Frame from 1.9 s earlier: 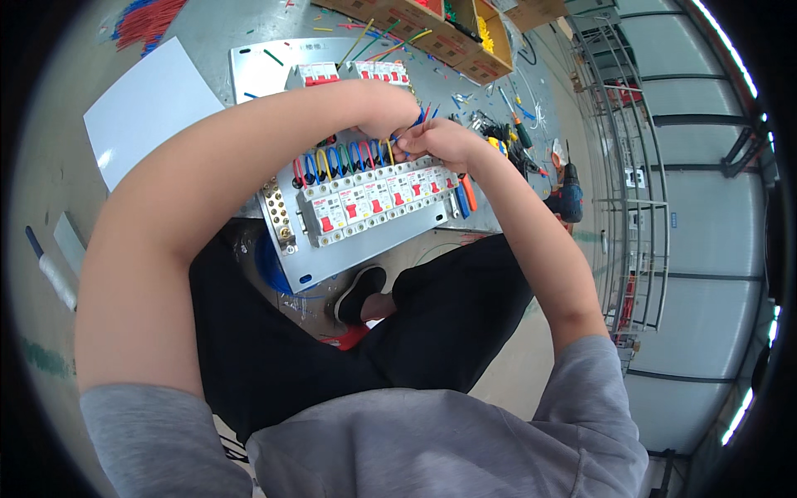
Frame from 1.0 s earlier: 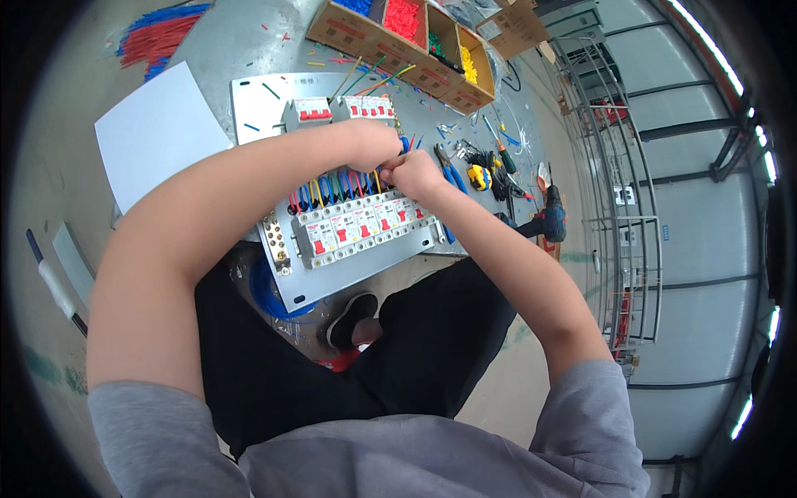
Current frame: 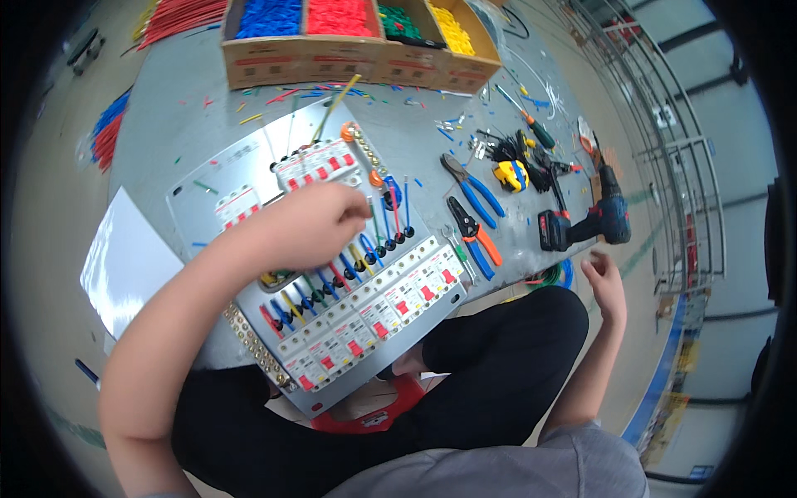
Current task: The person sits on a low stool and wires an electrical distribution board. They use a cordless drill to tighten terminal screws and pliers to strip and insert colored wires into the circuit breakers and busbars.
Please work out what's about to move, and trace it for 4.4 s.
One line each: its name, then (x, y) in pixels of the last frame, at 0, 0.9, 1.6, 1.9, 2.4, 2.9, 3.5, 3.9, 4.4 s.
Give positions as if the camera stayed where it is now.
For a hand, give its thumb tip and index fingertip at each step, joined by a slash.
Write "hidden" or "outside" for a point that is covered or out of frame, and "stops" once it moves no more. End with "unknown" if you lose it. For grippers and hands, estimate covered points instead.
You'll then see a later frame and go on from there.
dark blue cordless drill: (603, 219) (643, 247) (559, 296) (529, 289) (592, 271) (608, 235) (578, 206) (568, 202) (587, 211)
left hand: (355, 230)/(359, 227) (370, 253)/(370, 259) (377, 249)/(375, 256) (375, 249)/(373, 254) (353, 239)/(358, 233) (348, 251)/(343, 236) (345, 239)/(329, 246) (323, 243)/(313, 232) (363, 350)/(347, 292)
right hand: (580, 259)/(589, 250) (636, 264)/(635, 227) (546, 309)/(546, 277) (534, 298)/(543, 261) (612, 267)/(595, 213) (600, 218)/(604, 210) (566, 196)/(567, 194) (539, 220)/(556, 216) (428, 305)/(417, 247)

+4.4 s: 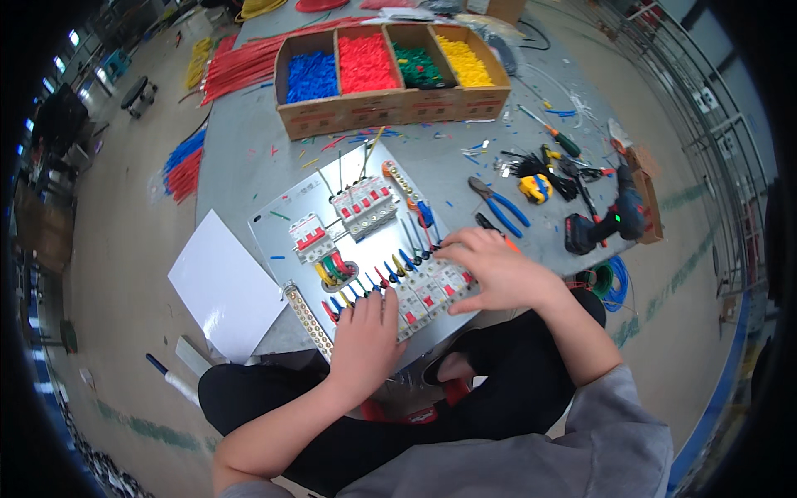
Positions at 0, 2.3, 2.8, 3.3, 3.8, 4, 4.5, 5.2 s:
left hand: (403, 343)/(389, 294) (352, 289)/(358, 279) (370, 278)/(358, 284) (365, 274)/(358, 278) (351, 249)/(349, 255) (344, 244)/(345, 251) (446, 406)/(437, 398) (430, 354)/(433, 332)

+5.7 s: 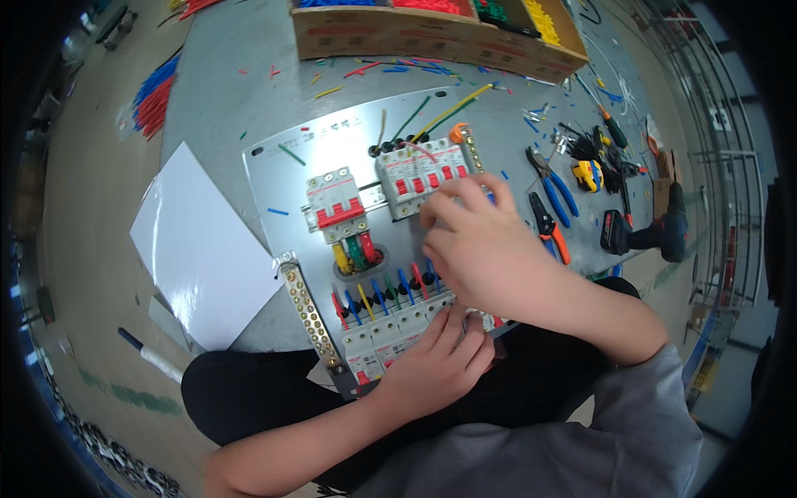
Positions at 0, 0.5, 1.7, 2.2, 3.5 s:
left hand: (470, 356)/(478, 333) (460, 353)/(469, 325) (445, 280)/(436, 239) (448, 249)/(431, 233) (420, 231)/(422, 227)
right hand: (444, 253)/(440, 244) (495, 292)/(506, 283) (464, 229)/(464, 224) (451, 215)/(455, 213) (437, 239)/(435, 244)

